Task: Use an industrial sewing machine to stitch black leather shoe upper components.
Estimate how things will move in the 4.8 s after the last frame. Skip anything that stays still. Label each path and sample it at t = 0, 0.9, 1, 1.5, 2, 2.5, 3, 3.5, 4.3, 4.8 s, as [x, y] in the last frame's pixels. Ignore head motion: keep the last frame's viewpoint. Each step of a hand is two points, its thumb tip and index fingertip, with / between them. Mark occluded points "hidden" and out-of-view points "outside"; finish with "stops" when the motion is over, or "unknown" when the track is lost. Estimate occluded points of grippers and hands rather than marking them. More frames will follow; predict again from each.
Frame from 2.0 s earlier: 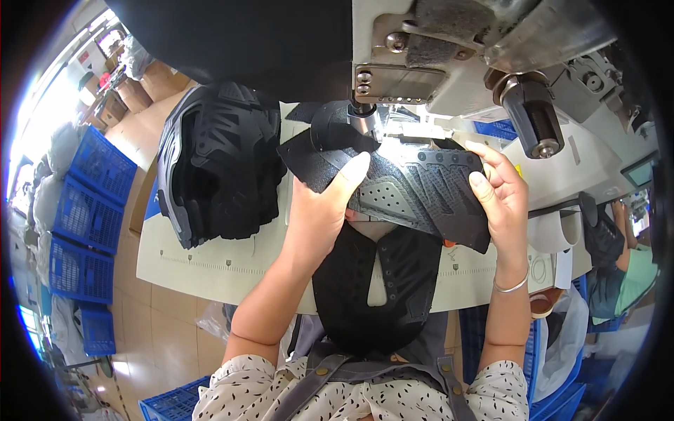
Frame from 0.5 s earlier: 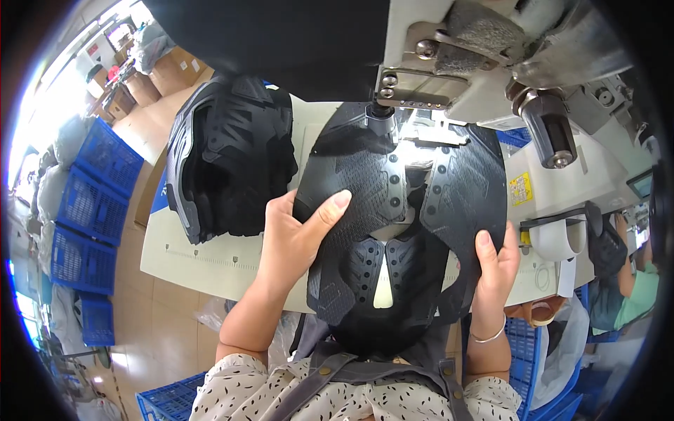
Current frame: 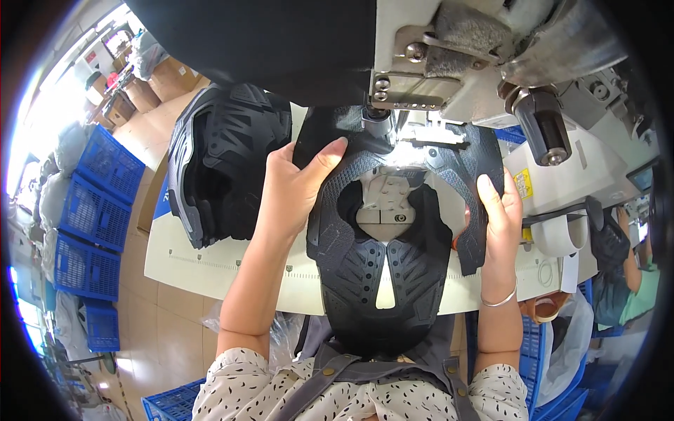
black leather shoe upper: [395, 156] [228, 142] [221, 144] [235, 148] stops
black leather shoe upper: [384, 279] [384, 279] [384, 279] [384, 279] [424, 252] [390, 243] [395, 218] [403, 217] stops
left hand: [343, 141]/[342, 151] [174, 141]/[169, 127] [164, 157]/[159, 145] [212, 216]/[177, 194] [328, 289]/[312, 271] [355, 241]/[371, 213] [361, 216]/[379, 186] [367, 210]/[383, 190] [374, 200]/[367, 247] [367, 205]/[366, 234]
right hand: [484, 175]/[477, 164] [454, 197]/[451, 186] [446, 254]/[450, 238] [422, 280]/[453, 238] [431, 273]/[418, 259] [458, 236]/[441, 219] [468, 210]/[450, 192] [477, 208]/[462, 185] unknown

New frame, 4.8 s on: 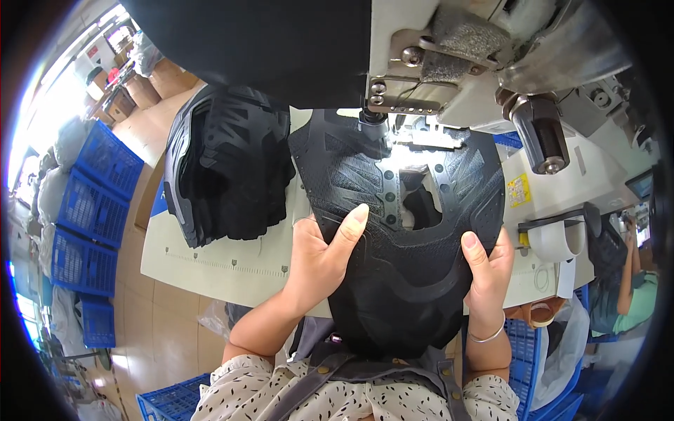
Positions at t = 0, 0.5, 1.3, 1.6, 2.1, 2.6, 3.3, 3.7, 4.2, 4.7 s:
black leather shoe upper: [400, 216] [402, 216] [400, 212] [399, 210] [399, 210] [400, 208] [402, 205] [403, 198] [405, 185] [407, 182]
left hand: [363, 208]/[361, 237] [362, 211]/[349, 246] [359, 200]/[356, 232] [358, 197]/[360, 223] [360, 197]/[361, 221] [360, 195]/[359, 223] [359, 188]/[359, 214] [359, 177]/[359, 204] [357, 149]/[368, 150] [352, 133]/[365, 146]
right hand: [469, 234]/[467, 213] [467, 239]/[468, 220] [466, 227]/[465, 205] [465, 227]/[465, 204] [466, 226]/[465, 205] [465, 225]/[464, 205] [465, 224]/[463, 204] [465, 212]/[463, 193] [463, 184]/[460, 169] [461, 171]/[456, 154]

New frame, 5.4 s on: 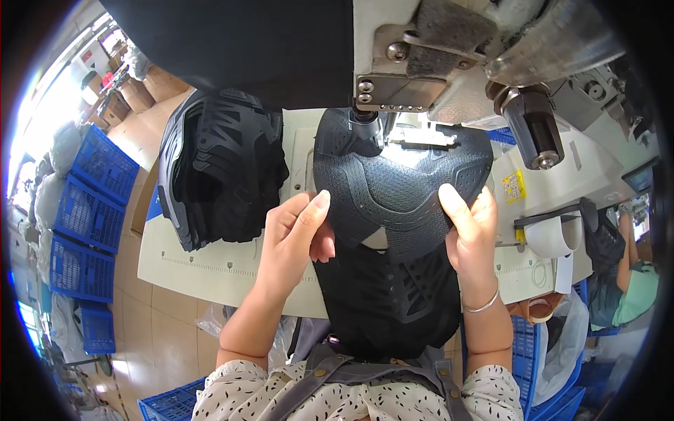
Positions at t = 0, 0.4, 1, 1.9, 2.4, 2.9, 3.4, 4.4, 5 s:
black leather shoe upper: [398, 181] [397, 181] [390, 181] [379, 188] [389, 191] [391, 188] [387, 185] [395, 186] [381, 208]
left hand: [320, 194]/[323, 229] [318, 212]/[333, 243] [346, 239]/[364, 246] [364, 180]/[367, 176] [364, 172]/[367, 172] [363, 166]/[363, 164] [361, 161]/[362, 159] [357, 166]/[364, 182] [380, 211]/[388, 215]
right hand: [446, 185]/[443, 171] [433, 204]/[427, 204] [404, 227]/[400, 225] [457, 186]/[458, 164] [467, 169]/[466, 152] [466, 166]/[465, 150] [466, 166]/[463, 151] [463, 183]/[461, 164] [473, 173]/[477, 147]

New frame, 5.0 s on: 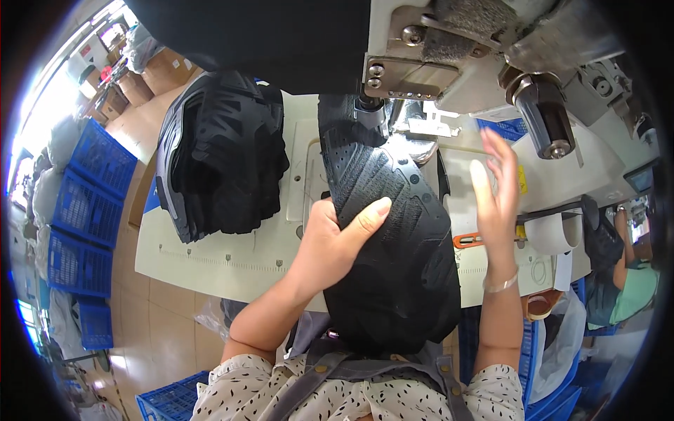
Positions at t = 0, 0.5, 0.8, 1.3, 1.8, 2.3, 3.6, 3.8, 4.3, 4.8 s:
black leather shoe upper: [384, 200] [399, 193] [396, 196] [391, 167] [387, 148] [330, 135] [220, 139] stops
black leather shoe upper: [392, 310] [392, 310] [392, 310] [392, 310] [392, 310] [392, 310] [392, 310] [375, 280] [393, 270] [382, 226]
left hand: [384, 203]/[392, 207] [354, 198]/[363, 200] [344, 234]/[349, 232] [336, 178]/[341, 178] [331, 148]/[322, 155] [308, 124]/[315, 122] [317, 278]/[293, 238] [325, 277]/[306, 240] [342, 266]/[364, 279] [353, 203]/[374, 184]
right hand: [478, 167]/[482, 141] [482, 196]/[476, 182] [465, 241]/[470, 212] [484, 189]/[477, 181] [481, 167]/[473, 155] [463, 131]/[456, 134] [425, 268]/[450, 238] [431, 264]/[452, 246] [459, 236]/[451, 219] [471, 198]/[459, 177]

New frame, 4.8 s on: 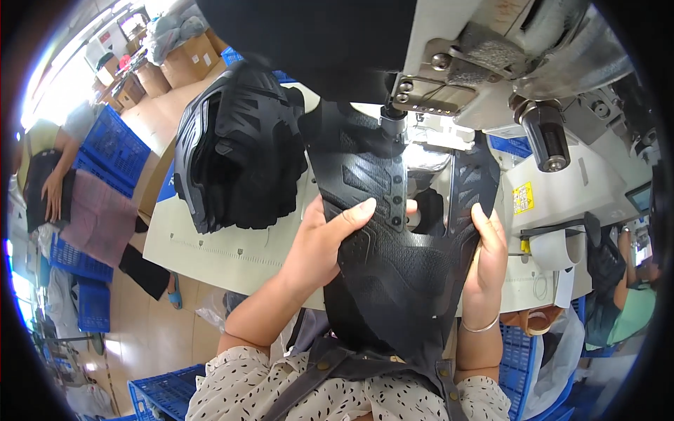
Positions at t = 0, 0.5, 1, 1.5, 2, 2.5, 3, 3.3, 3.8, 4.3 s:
black leather shoe upper: [402, 221] [418, 203] [426, 187] [425, 177] [429, 168] [423, 166] [421, 175] [404, 175] [409, 188] [422, 180]
left hand: [370, 205]/[390, 189] [376, 198]/[394, 178] [379, 222]/[374, 200] [382, 174]/[379, 156] [377, 148]/[379, 134] [375, 179]/[375, 188] [388, 205]/[392, 202] [394, 189]/[390, 193] [393, 177]/[390, 179] [393, 173]/[391, 175]
right hand: [478, 209]/[468, 189] [478, 218]/[478, 183] [472, 230]/[478, 199] [473, 193]/[473, 172] [462, 183]/[459, 175] [438, 211]/[434, 223] [407, 223]/[395, 233] [438, 271]/[429, 270] [494, 176]/[499, 154] [492, 176]/[491, 153]

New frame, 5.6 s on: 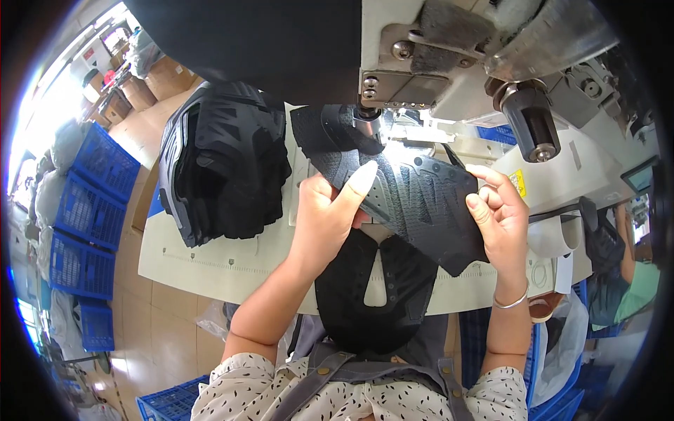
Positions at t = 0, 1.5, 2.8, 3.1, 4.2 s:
black leather shoe upper: [398, 187] [394, 192] [232, 115] [228, 136] [228, 136]
left hand: [369, 171]/[377, 187] [337, 219]/[339, 215] [205, 105]/[194, 82] [150, 171]/[123, 165] [347, 277]/[303, 237]
right hand: [469, 197]/[470, 169] [470, 245]/[470, 225] [457, 134]/[453, 121] [424, 266]/[447, 230] [423, 264]/[426, 241]

